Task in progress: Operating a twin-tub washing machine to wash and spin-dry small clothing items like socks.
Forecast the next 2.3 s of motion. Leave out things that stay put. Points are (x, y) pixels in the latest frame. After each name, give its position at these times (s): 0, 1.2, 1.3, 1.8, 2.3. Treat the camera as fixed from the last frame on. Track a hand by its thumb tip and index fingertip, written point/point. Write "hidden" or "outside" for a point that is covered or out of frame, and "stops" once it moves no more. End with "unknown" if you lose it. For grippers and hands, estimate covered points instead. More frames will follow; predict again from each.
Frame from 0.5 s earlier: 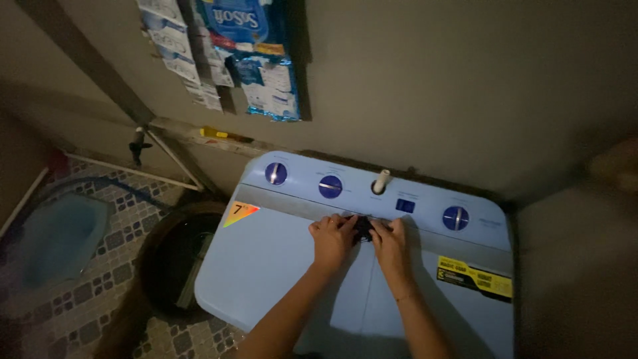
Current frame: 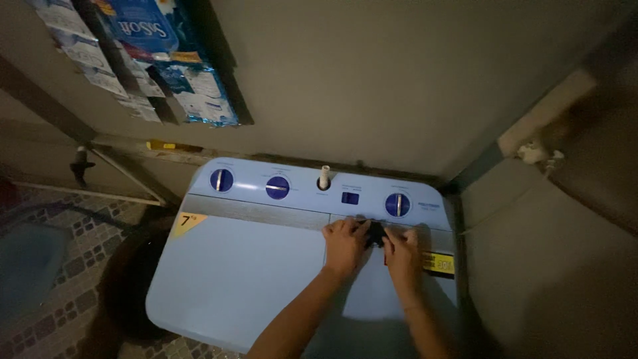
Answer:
small black cloth: (374, 233) (325, 199) (315, 200) (303, 196) (249, 208)
left hand: (371, 246)/(369, 220) (320, 205)/(319, 198) (317, 213)/(310, 199) (295, 204)/(294, 193) (248, 212)/(244, 202)
right hand: (383, 240)/(387, 228) (335, 189)/(335, 184) (325, 197)/(325, 189) (309, 189)/(310, 182) (264, 209)/(258, 196)

